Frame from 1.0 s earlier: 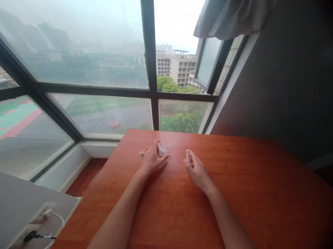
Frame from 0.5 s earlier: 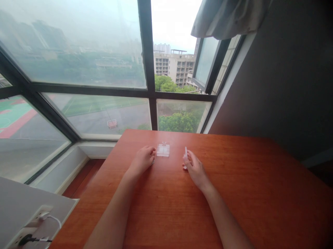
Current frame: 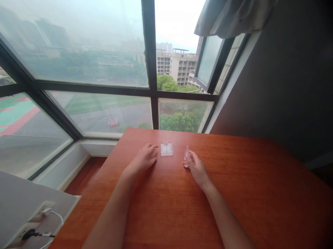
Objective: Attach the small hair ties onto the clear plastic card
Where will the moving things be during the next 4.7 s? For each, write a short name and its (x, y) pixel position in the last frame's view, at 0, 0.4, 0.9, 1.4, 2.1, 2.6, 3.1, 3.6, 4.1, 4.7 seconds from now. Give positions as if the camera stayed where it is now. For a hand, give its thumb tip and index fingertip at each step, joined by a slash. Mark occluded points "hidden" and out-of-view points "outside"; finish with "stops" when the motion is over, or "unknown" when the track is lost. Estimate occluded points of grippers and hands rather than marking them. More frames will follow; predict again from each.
clear plastic card holder with tab: (166, 149) (166, 149) (165, 149) (160, 146) stops
clear square plastic lid: (187, 156) (187, 156) (184, 151) (178, 150) (173, 150) stops
left hand: (155, 158)/(159, 148) (155, 152)/(159, 151) (161, 154)/(163, 155) (165, 155)/(169, 152) (182, 166)/(183, 165) stops
right hand: (187, 156)/(185, 152) (186, 155)/(185, 152) (186, 156)/(184, 150) (186, 163)/(184, 152) (186, 163)/(182, 163) (186, 164)/(185, 165) stops

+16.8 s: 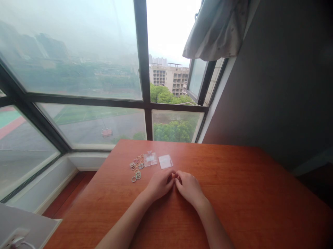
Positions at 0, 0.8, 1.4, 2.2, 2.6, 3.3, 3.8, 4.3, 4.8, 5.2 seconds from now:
clear plastic card holder with tab: (150, 160) (150, 160) (150, 160) (150, 160) (158, 158) (160, 159) (163, 162) (165, 167) stops
clear square plastic lid: (165, 162) (165, 162) (165, 162) (165, 162) (165, 162) (165, 162) (176, 163) (177, 168) stops
pile of small colored hair ties: (137, 167) (137, 167) (137, 167) (139, 174) (149, 179) (167, 187) stops
left hand: (173, 180)/(176, 177) (173, 180)/(176, 178) (171, 176)/(176, 171) (144, 160)/(146, 162) (159, 168)/(159, 173) (159, 166)/(162, 159) (161, 169)/(162, 169) (163, 171)/(163, 174) (166, 175)/(167, 176) (165, 175)/(167, 174)
right hand: (178, 179)/(175, 179) (178, 179)/(175, 179) (178, 179)/(176, 180) (178, 179)/(176, 180) (183, 173)/(180, 173) (181, 172)/(180, 165) (181, 172)/(180, 170) (184, 174)/(181, 175) stops

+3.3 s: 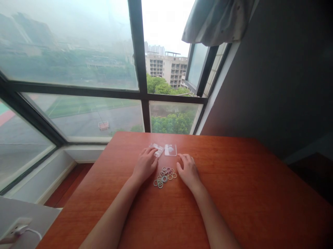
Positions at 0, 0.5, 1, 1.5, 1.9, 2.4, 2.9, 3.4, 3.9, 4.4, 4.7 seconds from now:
clear plastic card holder with tab: (158, 150) (161, 153) (164, 158) (164, 159) (164, 160) stops
clear square plastic lid: (171, 150) (174, 154) (175, 159) stops
left hand: (157, 157)/(160, 150) (159, 160)/(160, 160) (161, 162)/(161, 165) (164, 165)/(165, 167) (163, 165)/(165, 164) (163, 182)/(169, 178) (161, 165)/(161, 163) (156, 168)/(157, 172) (158, 168)/(157, 173) (157, 161)/(158, 161) (157, 161)/(158, 161)
right hand: (179, 163)/(178, 156) (179, 162)/(178, 160) (182, 165)/(179, 165) (181, 166)/(178, 166) (181, 165)/(178, 165) (171, 175)/(168, 174) (181, 165)/(178, 162) (181, 167)/(179, 169) (180, 168)/(178, 170) (180, 173)/(179, 176) (182, 179)/(179, 181)

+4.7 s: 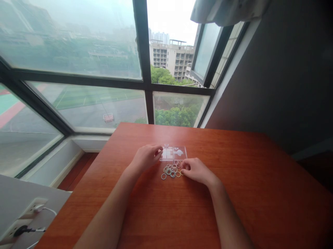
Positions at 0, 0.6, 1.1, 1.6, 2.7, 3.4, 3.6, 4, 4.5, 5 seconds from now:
small pale hair tie: (182, 171) (178, 156) (175, 156) (171, 154) hidden hidden hidden hidden hidden hidden
small pastel hair tie: hidden hidden hidden hidden hidden (181, 168) (182, 162) (178, 155) stops
left hand: (161, 153)/(162, 152) (170, 154)/(172, 155) (173, 157)/(174, 160) (170, 155)/(170, 157) (161, 149)/(162, 149) (161, 150)/(163, 150) (162, 149)/(163, 150) (175, 155)/(174, 157) stops
right hand: (185, 171)/(182, 173) (182, 158)/(181, 159) (179, 158)/(178, 159) (178, 158)/(177, 159) (183, 165)/(180, 166) (184, 166)/(184, 168) (184, 161)/(184, 163) (181, 157)/(181, 158) stops

